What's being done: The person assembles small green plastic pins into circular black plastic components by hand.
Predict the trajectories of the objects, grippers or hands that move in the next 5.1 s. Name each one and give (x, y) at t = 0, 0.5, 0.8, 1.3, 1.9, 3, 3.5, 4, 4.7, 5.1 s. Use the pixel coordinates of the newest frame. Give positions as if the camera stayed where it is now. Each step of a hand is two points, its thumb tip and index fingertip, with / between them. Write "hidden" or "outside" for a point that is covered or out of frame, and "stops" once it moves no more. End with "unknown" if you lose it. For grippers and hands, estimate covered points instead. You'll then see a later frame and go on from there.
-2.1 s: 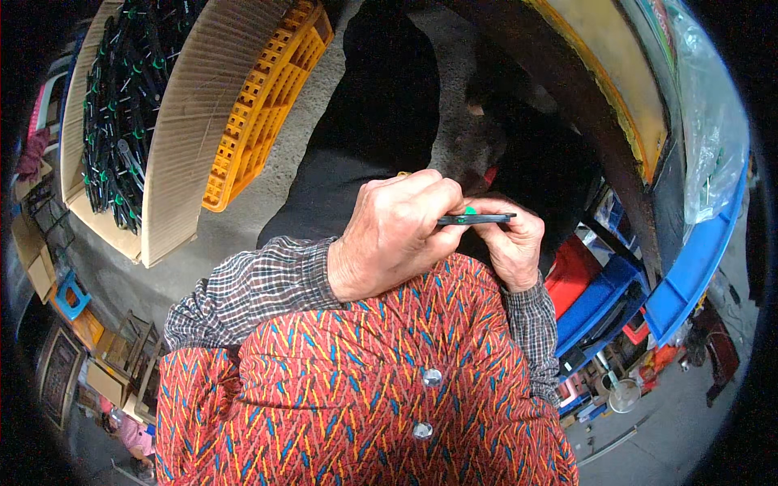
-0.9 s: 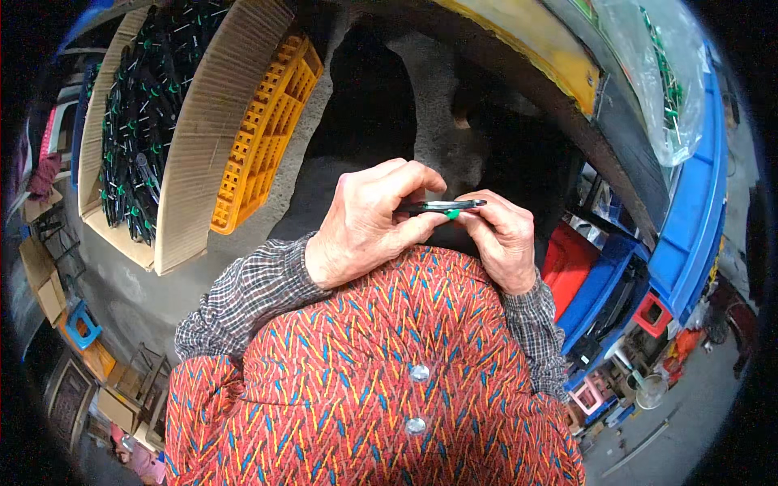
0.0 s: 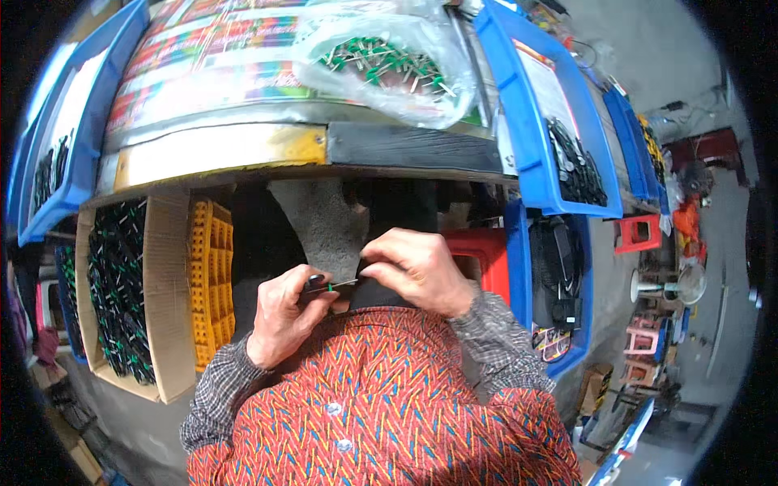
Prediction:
metal pin with green wheel: (329, 287) (348, 285) (353, 287) (362, 287) (357, 273) (364, 263) (371, 254) stops
black plastic compass leg with white lettering: (312, 286) (327, 283) (329, 288) (340, 286) (335, 268) (337, 255) (348, 247) stops
black plastic compass leg: (362, 266) (567, 158) hidden hidden hidden hidden hidden hidden hidden hidden
black plastic compass leg: hidden hidden hidden hidden (581, 125) (456, 235) (428, 235) (422, 240) stops
left hand: (332, 295)/(325, 281) (348, 293)/(344, 281) (352, 296)/(347, 283) (361, 297)/(356, 285) (357, 282)/(352, 269) (366, 271)/(361, 258) (371, 262)/(370, 251) stops
right hand: (370, 270)/(373, 257) (575, 153)/(575, 151) (555, 152)/(562, 153) (553, 154)/(561, 153) (576, 142)/(578, 138) (447, 249)/(441, 236) (416, 250)/(407, 240) (409, 254)/(403, 243) (407, 255)/(402, 246) (403, 258)/(402, 247)

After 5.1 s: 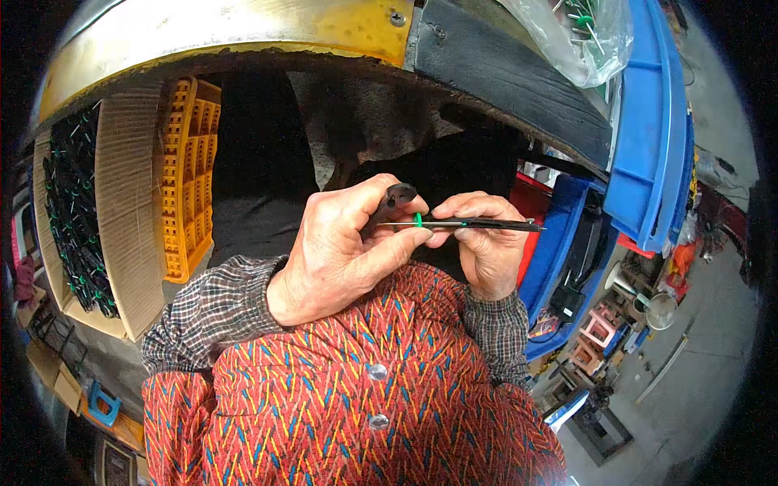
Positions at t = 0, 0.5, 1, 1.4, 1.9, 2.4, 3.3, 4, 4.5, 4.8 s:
metal pin with green wheel: (418, 221) (418, 219) (420, 221) (416, 224) (409, 230) (418, 233) (414, 229) (394, 208) stops
black plastic compass leg with white lettering: (389, 205) (393, 203) (404, 209) (405, 216) (400, 225) (398, 243) (395, 273) (379, 204) (369, 188) (367, 183)
black plastic compass leg: (486, 224) (481, 222) (478, 223) (469, 230) (453, 223) (432, 212) (420, 224) (435, 204) (423, 198) (428, 198)
left hand: (417, 237)/(417, 213) (418, 232)/(414, 207) (419, 233)/(418, 206) (419, 241)/(418, 210) (407, 241)/(410, 217) (385, 251)/(406, 236) (385, 252)/(406, 235) (388, 221)/(393, 202) (388, 216)/(392, 192) (382, 197)/(402, 191)
right hand: (456, 231)/(459, 214) (449, 231)/(456, 214) (447, 228)/(454, 212) (452, 222)/(452, 212) (443, 226)/(439, 216) (427, 234)/(429, 233) (430, 223)/(419, 200) (437, 207)/(417, 198) (422, 200)/(417, 213) (422, 198)/(414, 206)

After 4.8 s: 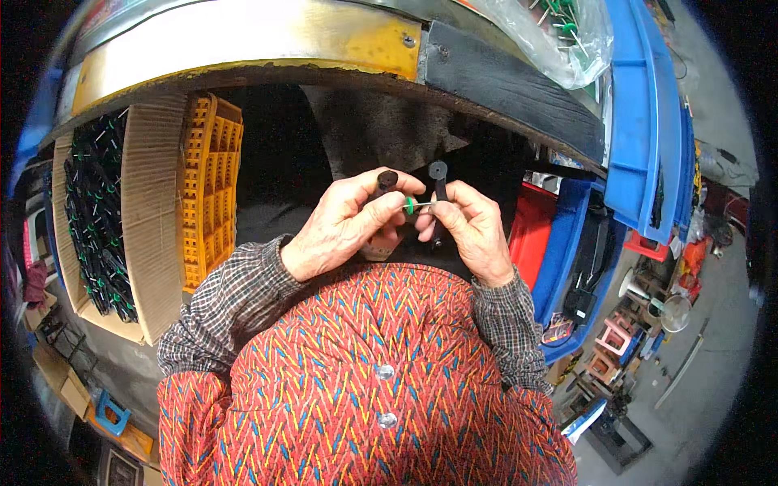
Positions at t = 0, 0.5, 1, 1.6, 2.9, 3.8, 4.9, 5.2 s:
metal pin with green wheel: (410, 205) (409, 201) (405, 205) (403, 192) (407, 187) hidden hidden (398, 197)
black plastic compass leg with white lettering: (384, 187) (378, 192) (373, 206) (369, 205) (363, 201) (356, 191) (363, 180) (376, 185)
black plastic compass leg: (440, 202) (434, 184) (429, 183) (431, 171) (422, 158) (391, 171) (399, 211) (406, 192)
left hand: (399, 198)/(416, 195) (400, 196)/(413, 163) (405, 202)/(424, 159) (398, 192)/(413, 146) (401, 182)/(410, 126) (409, 181)/(400, 146) (417, 188)/(405, 158) (386, 193)/(379, 154)
right hand: (435, 201)/(428, 210) (434, 197)/(433, 185) (435, 193)/(442, 170) (391, 224)/(435, 163) (387, 232)/(435, 152) (387, 236)/(405, 179) (379, 235)/(392, 188) (386, 224)/(400, 195)

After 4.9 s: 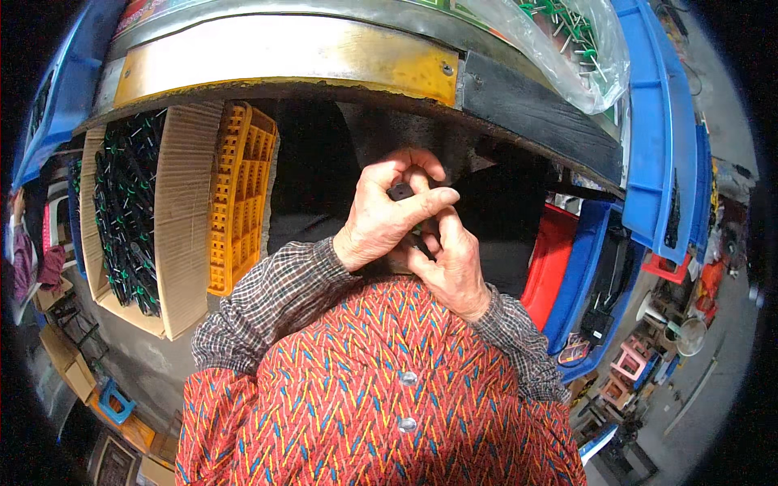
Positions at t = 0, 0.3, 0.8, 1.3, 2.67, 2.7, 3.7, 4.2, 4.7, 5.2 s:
metal pin with green wheel: hidden (431, 213) (413, 221) (397, 230) (390, 226) (390, 226) (387, 223) stops
black plastic compass leg with white lettering: (399, 194) (411, 200) (401, 236) (382, 243) (376, 242) stops
black plastic compass leg: (430, 226) (438, 208) (423, 214) (407, 223) (400, 223) (400, 223) (395, 220) (395, 220) (393, 225) (390, 225)
left hand: (450, 204)/(439, 176) (421, 208)/(415, 171) (402, 209)/(406, 187) (386, 215)/(392, 194) (385, 191)/(388, 193) (385, 191)/(388, 193) (383, 191)/(386, 193) (381, 193)/(386, 193) stops
right hand: (410, 248)/(424, 204) (418, 238)/(432, 211) (426, 227)/(419, 235) (407, 236)/(404, 248) (385, 235)/(384, 208) (384, 235)/(384, 207) (385, 234)/(380, 224) (386, 235)/(383, 224) (381, 239)/(379, 220) (379, 234)/(377, 217)

